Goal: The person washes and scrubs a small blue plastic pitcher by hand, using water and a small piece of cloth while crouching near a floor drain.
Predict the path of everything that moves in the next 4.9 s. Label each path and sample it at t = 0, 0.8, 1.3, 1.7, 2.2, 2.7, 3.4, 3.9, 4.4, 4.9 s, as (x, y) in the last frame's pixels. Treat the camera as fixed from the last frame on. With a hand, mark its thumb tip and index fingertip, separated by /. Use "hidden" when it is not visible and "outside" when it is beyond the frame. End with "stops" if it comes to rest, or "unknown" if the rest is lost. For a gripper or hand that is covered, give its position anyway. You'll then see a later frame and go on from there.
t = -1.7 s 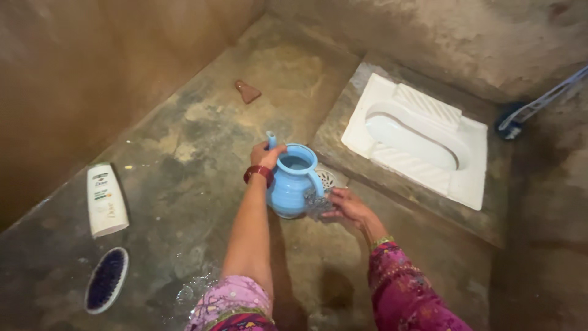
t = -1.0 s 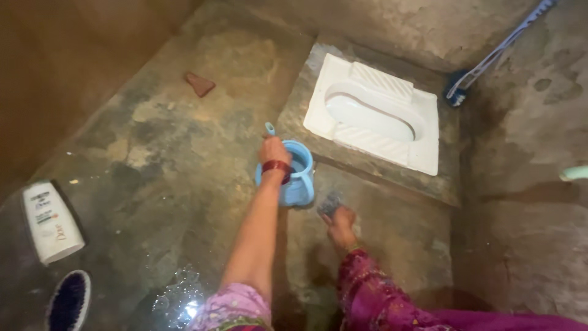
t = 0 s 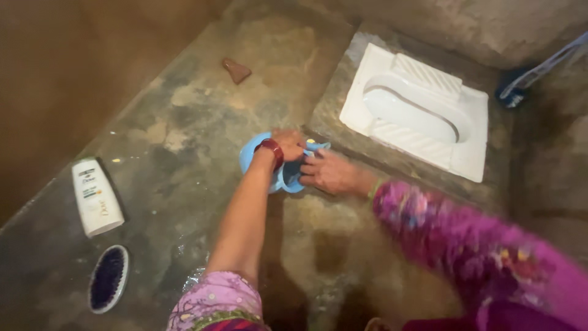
light blue plastic pitcher: (274, 164) (267, 158) (253, 148) (258, 164) (273, 168) (266, 171) (264, 193) (276, 169) (271, 174) (272, 173)
left hand: (300, 153)/(306, 150) (295, 150)/(302, 147) (256, 141)/(260, 129) (286, 165)/(296, 134) (295, 168)/(294, 158) (289, 161)/(283, 153) (292, 176)/(284, 153) (306, 155)/(293, 160) (304, 166)/(294, 167) (305, 160)/(298, 163)
right hand: (314, 184)/(305, 183) (308, 178)/(300, 173) (260, 179)/(259, 161) (292, 190)/(284, 185) (303, 200)/(296, 188) (304, 193)/(297, 183) (305, 216)/(294, 209) (304, 208)/(303, 196) (326, 200)/(317, 191) (326, 194)/(315, 182)

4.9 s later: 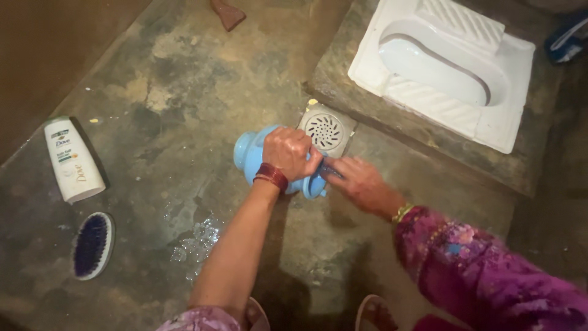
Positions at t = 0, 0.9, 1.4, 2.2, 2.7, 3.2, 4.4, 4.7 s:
light blue plastic pitcher: (276, 161) (277, 157) (280, 160) (306, 144) (376, 111) (330, 114) (292, 150) (305, 163)
small grey scrubbing cloth: (328, 171) (323, 180) (321, 184) (339, 189) (324, 180) (327, 162) (326, 160) (319, 147)
left hand: (315, 147)/(306, 149) (318, 142)/(308, 145) (320, 147)/(310, 149) (359, 146)/(345, 144) (414, 193)/(413, 177) (389, 142)/(373, 137) (310, 115)/(304, 130) (325, 135)/(311, 144)
right hand: (337, 185)/(325, 171) (332, 185)/(323, 175) (324, 197)/(319, 189) (350, 171)/(337, 169) (346, 149)/(330, 139) (345, 145)/(329, 135) (319, 172)/(324, 146) (311, 123)/(309, 118)

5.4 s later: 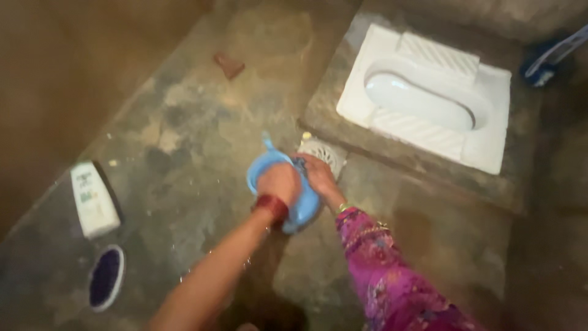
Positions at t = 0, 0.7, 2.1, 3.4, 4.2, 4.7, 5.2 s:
light blue plastic pitcher: (285, 191) (272, 189) (282, 198) (300, 196) (292, 196) (297, 196) (289, 192)
small grey scrubbing cloth: (300, 165) (305, 184) hidden hidden hidden hidden hidden
left hand: (294, 176)/(291, 179) (269, 163)/(263, 172) (278, 172)/(275, 180) (317, 170)/(305, 179) (311, 169)/(294, 181) stops
right hand: (307, 161)/(296, 153) (303, 194)/(308, 177) (318, 177)/(310, 170) (300, 154)/(294, 141) (300, 165)/(297, 157) (295, 166)/(289, 156) (315, 182)/(313, 165)

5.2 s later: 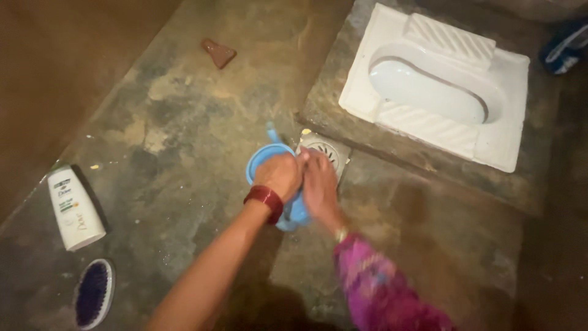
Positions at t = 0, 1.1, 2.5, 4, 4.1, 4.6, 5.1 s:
light blue plastic pitcher: (280, 184) (259, 216) (278, 206) (265, 193) (268, 192) (262, 193) (259, 192)
small grey scrubbing cloth: hidden (296, 215) (293, 170) (275, 207) (295, 193) (298, 192) hidden
left hand: (304, 156)/(291, 172) (256, 167)/(256, 181) (284, 200)/(274, 193) (268, 164)/(261, 182) (275, 176)/(264, 189) (262, 175)/(250, 185) (243, 176)/(235, 189)
right hand: (307, 172)/(305, 155) (303, 202)/(295, 196) (289, 159)/(284, 165) (284, 211)/(285, 186) (294, 205)/(301, 183) (303, 188)/(305, 174) (279, 162)/(279, 175)

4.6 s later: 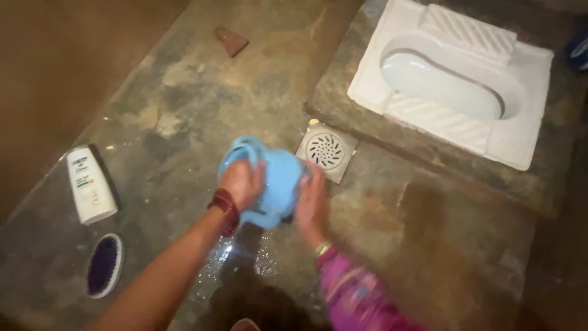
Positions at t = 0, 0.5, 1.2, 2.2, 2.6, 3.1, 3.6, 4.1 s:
small grey scrubbing cloth: (301, 185) hidden hidden (312, 199) (314, 190) (315, 181) (299, 175) hidden
left hand: (267, 166)/(255, 176) (248, 166)/(240, 179) (270, 157)/(261, 166) (258, 141)/(253, 150) (256, 144)/(248, 150) (255, 139)/(246, 146) (246, 141)/(238, 149) (245, 141)/(239, 149)
right hand: (306, 180)/(310, 167) (285, 154)/(285, 167) (307, 158)/(296, 162) (316, 199)/(320, 190) (318, 170)/(320, 165) (317, 179)/(315, 178) (293, 191)/(305, 169) (267, 196)/(267, 170)

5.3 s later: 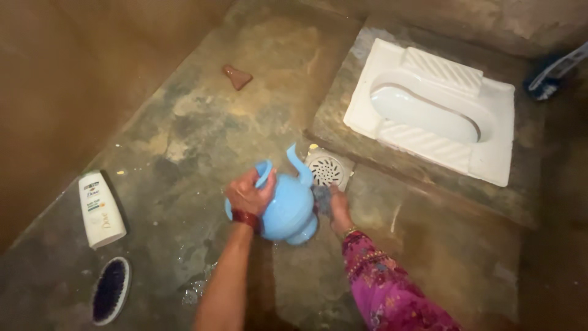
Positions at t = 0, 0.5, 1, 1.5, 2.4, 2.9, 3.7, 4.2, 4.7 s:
light blue plastic pitcher: (278, 205) (281, 199) (301, 214) (309, 209) (305, 199) stops
small grey scrubbing cloth: (322, 199) (296, 159) (328, 192) hidden hidden hidden (341, 196) (342, 192) hidden
left hand: (273, 170)/(259, 181) (277, 196)/(269, 198) (311, 217)/(302, 215) (324, 210)/(322, 199) (325, 204)/(324, 197) stops
right hand: (332, 183)/(319, 187) (297, 159)/(294, 149) (322, 187)/(322, 180) (324, 192)/(324, 175) (335, 195)/(329, 179) (341, 202)/(335, 184) (341, 195)/(334, 186) (342, 199)/(336, 186) (338, 185)/(333, 180)

